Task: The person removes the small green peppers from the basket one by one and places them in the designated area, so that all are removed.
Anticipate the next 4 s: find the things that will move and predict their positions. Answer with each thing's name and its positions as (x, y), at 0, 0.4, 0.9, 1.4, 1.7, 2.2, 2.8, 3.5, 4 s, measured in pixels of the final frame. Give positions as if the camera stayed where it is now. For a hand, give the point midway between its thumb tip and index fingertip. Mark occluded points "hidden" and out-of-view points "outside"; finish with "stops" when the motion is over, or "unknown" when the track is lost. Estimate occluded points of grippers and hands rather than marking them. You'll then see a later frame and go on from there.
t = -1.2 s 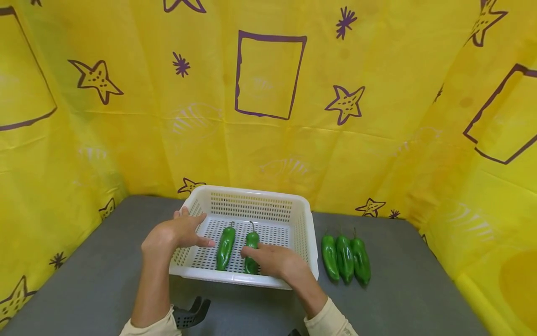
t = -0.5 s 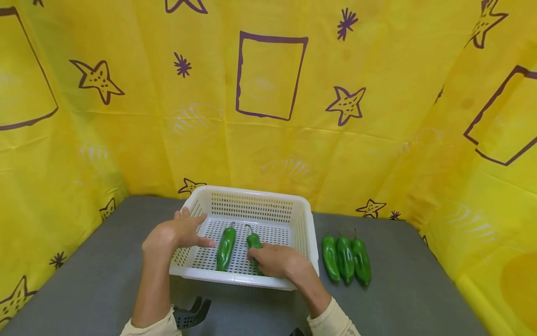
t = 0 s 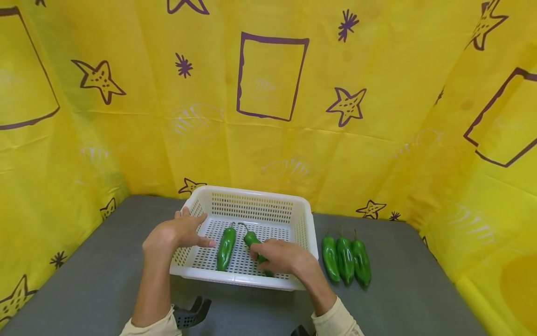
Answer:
green pepper: (259, 253) (263, 250) (270, 243) (278, 236) (285, 234) (298, 231) (316, 227) (345, 232) (367, 247)
right hand: (252, 270) (256, 264) (263, 257) (272, 251) (279, 250) (293, 245) (311, 241) (337, 242) (362, 251)

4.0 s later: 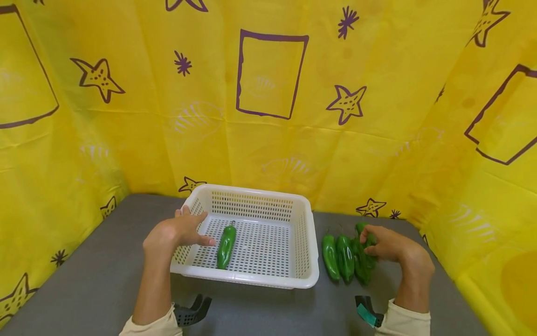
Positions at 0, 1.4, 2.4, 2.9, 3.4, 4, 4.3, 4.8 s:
green pepper: (367, 245) (375, 260) stops
right hand: (362, 249) (372, 252) (371, 250) (373, 246) (346, 230) (280, 236) (247, 245) (233, 259)

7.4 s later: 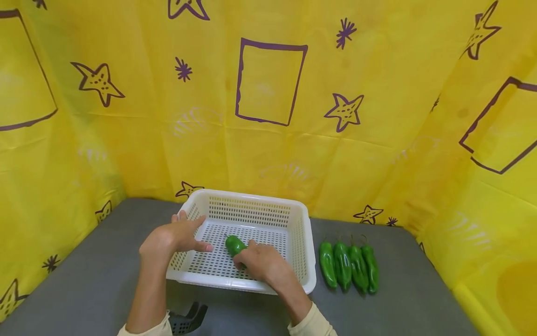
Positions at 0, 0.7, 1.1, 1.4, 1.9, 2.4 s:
green pepper: (238, 251) (260, 234) (281, 225) (297, 223) (339, 224) hidden
right hand: (240, 273) (255, 255) (276, 243) (293, 240) (333, 235) unknown

